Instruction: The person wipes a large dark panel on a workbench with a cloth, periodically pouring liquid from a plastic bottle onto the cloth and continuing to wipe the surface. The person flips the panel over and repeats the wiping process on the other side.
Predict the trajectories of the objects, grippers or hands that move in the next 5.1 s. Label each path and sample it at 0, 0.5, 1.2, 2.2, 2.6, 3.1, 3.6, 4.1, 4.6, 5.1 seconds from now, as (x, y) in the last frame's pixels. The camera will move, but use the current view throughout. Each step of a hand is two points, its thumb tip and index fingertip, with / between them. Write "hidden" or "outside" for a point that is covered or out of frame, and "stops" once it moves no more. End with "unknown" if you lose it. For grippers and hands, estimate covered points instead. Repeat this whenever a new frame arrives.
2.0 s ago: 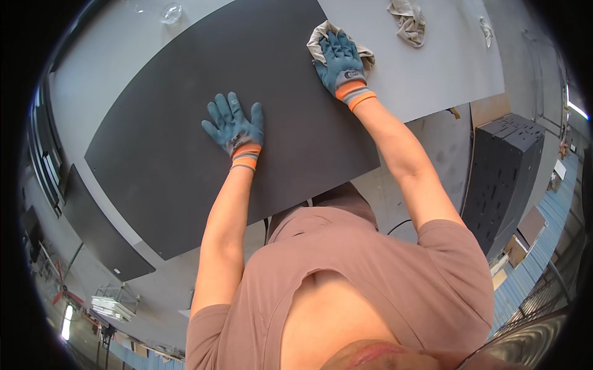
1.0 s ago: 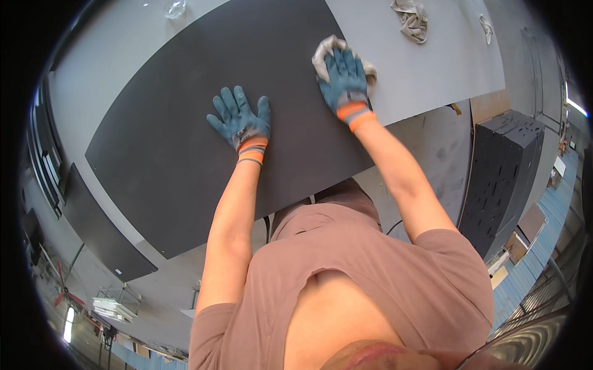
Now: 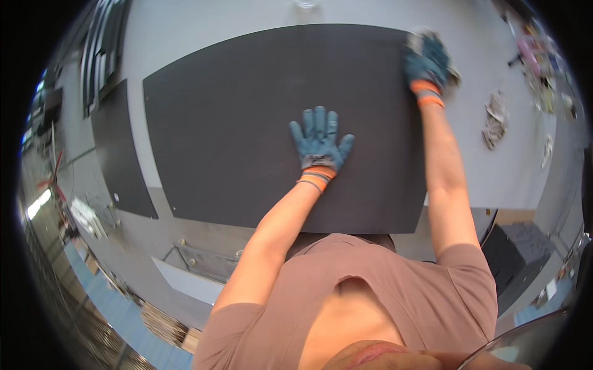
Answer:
off-white wiping cloth: (430, 53) (340, 45) (168, 156) (176, 198) (142, 106) (176, 227) (157, 97) (159, 177) (173, 181) (173, 172)
left hand: (349, 139)/(331, 113) (303, 158)/(296, 141) (214, 170)/(199, 158) (220, 213)/(222, 209) (201, 212)/(213, 200) (219, 210)/(224, 199) (193, 216)/(208, 198) (188, 216)/(201, 198) (185, 215)/(198, 199) (172, 193)/(178, 184)
right hand: (406, 45)/(424, 30) (314, 52)/(323, 28) (172, 174)/(159, 169) (171, 187)/(165, 178) (139, 117)/(136, 109) (171, 229)/(173, 228) (167, 109)/(157, 100) (160, 170)/(150, 164) (180, 194)/(171, 187) (169, 156)/(170, 163)

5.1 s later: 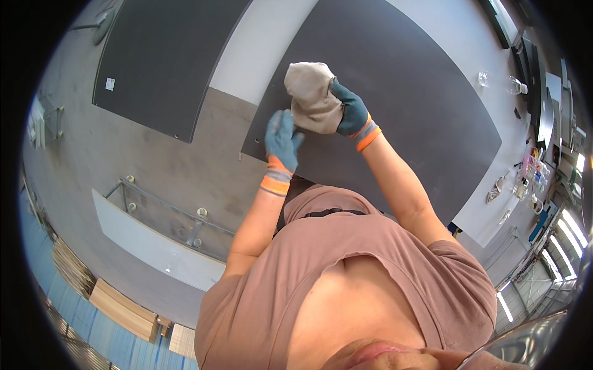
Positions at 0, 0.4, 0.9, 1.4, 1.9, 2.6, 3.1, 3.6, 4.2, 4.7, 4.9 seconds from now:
off-white wiping cloth: (312, 96) (323, 95) (389, 106) (462, 129) (477, 148) (472, 145) (461, 154) (460, 155) (478, 124) (500, 143) (471, 107)
clear plastic bottle: (501, 83) (501, 83) (501, 83) (501, 83) (501, 83) (477, 159) (477, 165) (473, 169) (504, 80) (494, 61) (492, 63)
left hand: (285, 119)/(280, 110) (301, 85)/(324, 79) (381, 93)/(382, 94) (452, 105)/(439, 98) (494, 86)/(488, 50) (472, 155)/(463, 156) (469, 156)/(461, 161) (463, 162)/(453, 164) (486, 69)/(482, 46) (473, 56)/(459, 29) (454, 65)/(446, 39)
right hand: (334, 79)/(309, 83) (349, 100)/(328, 94) (411, 121)/(380, 97) (469, 139)/(463, 121) (478, 152)/(476, 143) (479, 155)/(473, 141) (470, 161)/(462, 148) (470, 161)/(461, 148) (473, 120)/(479, 114) (495, 134)/(500, 134) (471, 103)/(473, 97)

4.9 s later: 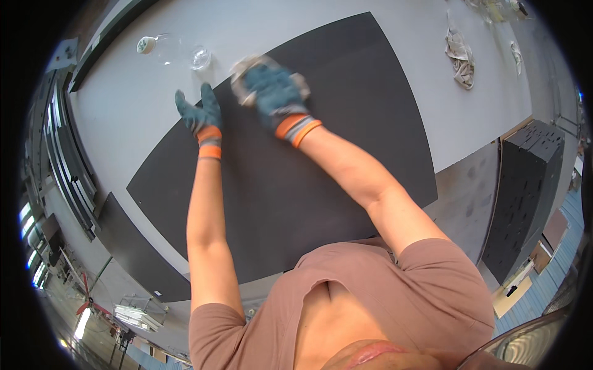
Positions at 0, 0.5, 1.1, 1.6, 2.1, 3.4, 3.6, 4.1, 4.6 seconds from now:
off-white wiping cloth: (265, 81) (328, 62) (182, 142) (184, 133) (191, 251) (202, 257) (152, 218) (161, 220) (207, 270)
left hand: (209, 85)/(177, 91) (233, 177)/(213, 172) (232, 178)/(215, 171) (218, 199)/(204, 197) (227, 274)/(231, 269) (220, 283)/(230, 262) (215, 285)/(226, 263) (218, 287)/(226, 265) (223, 284)/(229, 264)
right hand: (256, 85)/(249, 74) (325, 65)/(322, 50) (181, 142)/(176, 124) (173, 140)/(172, 122) (193, 250)/(183, 250) (206, 262)/(202, 262) (166, 227)/(160, 227) (169, 227)/(162, 224) (209, 270)/(203, 273)

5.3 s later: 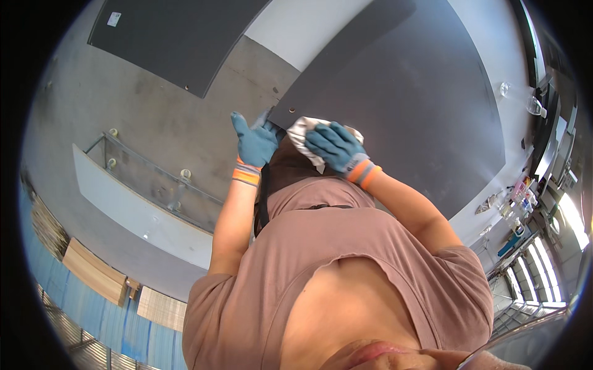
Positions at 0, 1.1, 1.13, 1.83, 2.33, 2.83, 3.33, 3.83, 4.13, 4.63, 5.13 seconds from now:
off-white wiping cloth: (318, 142) (334, 63) (317, 81) (317, 90) (466, 136) (434, 153) (424, 116) (296, 90) (434, 182) (375, 122) (307, 112)
left hand: (233, 112)/(278, 105) (240, 107)/(278, 101) (240, 106)/(278, 102) (244, 101)/(277, 99) (240, 94)/(263, 95) (245, 84)/(259, 84) (253, 87)/(264, 93) (256, 87)/(269, 94) (259, 85)/(270, 92) (253, 84)/(264, 91) (259, 76)/(276, 90)
right hand: (318, 151)/(303, 136) (333, 68)/(329, 57) (314, 90)/(308, 79) (312, 98)/(311, 81) (459, 135)/(463, 135) (416, 141)/(421, 139) (413, 119)/(430, 117) (291, 92)/(302, 71) (426, 167)/(436, 171) (366, 121)/(381, 114) (308, 114)/(318, 101)

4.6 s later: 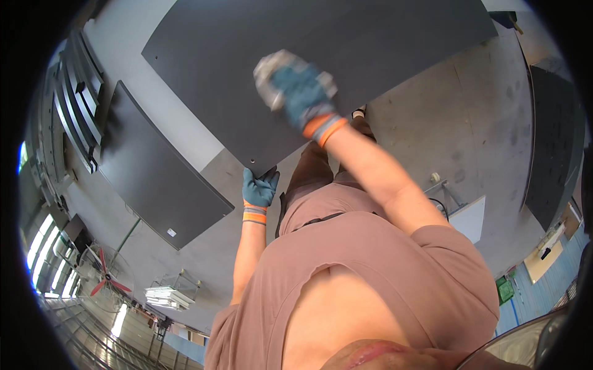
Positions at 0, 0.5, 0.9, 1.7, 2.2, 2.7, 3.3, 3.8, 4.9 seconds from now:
off-white wiping cloth: (289, 80) (260, 149) (461, 33) (460, 36) (414, 28) (314, 66) outside outside (362, 5)
left hand: (246, 168)/(259, 159) (238, 164)/(258, 151) (238, 159)/(256, 150) (235, 160)/(252, 153) (229, 167)/(247, 158) (227, 167)/(245, 160) (228, 172)/(243, 166) (239, 115)/(224, 122) (274, 15)/(251, 12)
right hand: (287, 90)/(279, 74) (264, 146)/(250, 139) (448, 34)/(453, 24) (447, 36)/(456, 24) (415, 31)/(415, 24) (323, 63)/(312, 55) outside outside outside

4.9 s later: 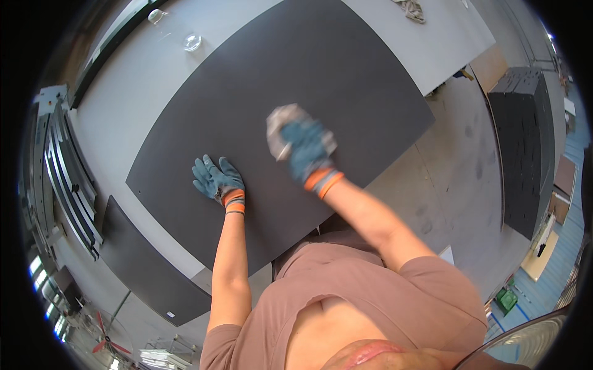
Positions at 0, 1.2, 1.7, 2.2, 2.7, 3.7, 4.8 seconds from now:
off-white wiping cloth: (296, 132) (355, 64) (355, 64) (343, 75) (339, 12) (427, 119) (425, 112)
right hand: (294, 140)/(290, 132) (301, 17)/(311, 17) (302, 17)/(312, 18) (327, 81)/(324, 53) (321, 14)/(328, 10) (422, 108)/(430, 112) (420, 106)/(431, 100)

